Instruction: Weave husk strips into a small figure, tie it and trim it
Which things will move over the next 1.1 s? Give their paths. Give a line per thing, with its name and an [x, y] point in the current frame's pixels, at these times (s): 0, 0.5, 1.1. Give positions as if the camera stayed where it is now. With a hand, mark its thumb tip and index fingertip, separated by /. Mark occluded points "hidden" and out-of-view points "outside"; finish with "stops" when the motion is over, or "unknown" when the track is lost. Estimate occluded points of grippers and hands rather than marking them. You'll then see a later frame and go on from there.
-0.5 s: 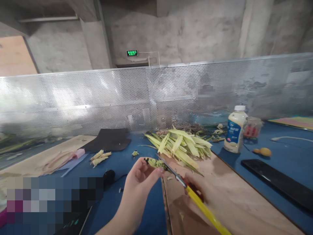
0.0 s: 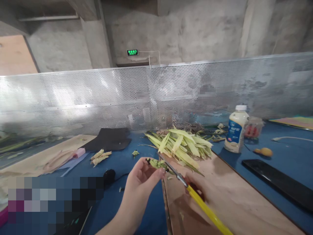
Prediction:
right hand: [183, 188]/[185, 190] [189, 192]/[188, 186] [186, 187]/[188, 191]

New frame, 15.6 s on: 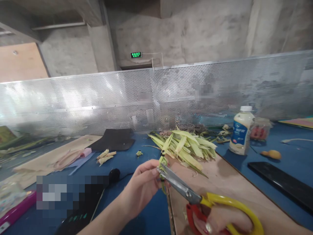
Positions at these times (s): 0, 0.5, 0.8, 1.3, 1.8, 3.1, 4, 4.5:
small woven green husk figure: [162, 166] [163, 167] [160, 163] [160, 161] [161, 163] [161, 163] [163, 164] [164, 165]
left hand: [159, 170]/[164, 171] [160, 170]/[163, 169] [157, 162]/[161, 164] [157, 162]/[159, 162] [160, 165]/[160, 165] [161, 167]/[161, 166] [162, 169]/[160, 167] [165, 172]/[162, 168]

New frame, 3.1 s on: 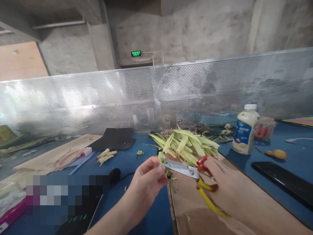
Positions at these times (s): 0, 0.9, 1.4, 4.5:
small woven green husk figure: [163, 163] [165, 164] [167, 165] [170, 162]
left hand: [164, 167]/[163, 166] [165, 169]/[162, 167] [167, 172]/[164, 168] [170, 165]/[166, 159]

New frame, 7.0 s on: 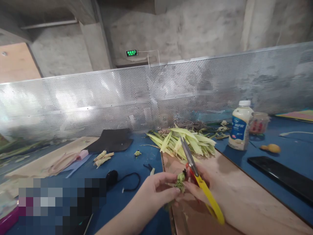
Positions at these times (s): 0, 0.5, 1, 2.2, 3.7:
small woven green husk figure: [180, 181] [169, 170] [160, 161] [165, 165] [164, 165]
scissors with yellow and red handles: [197, 176] [195, 173] [192, 170] stops
left hand: [184, 194]/[183, 183] [174, 175]/[171, 170] [163, 166]/[164, 161] [166, 171]/[164, 164] [166, 170]/[164, 164]

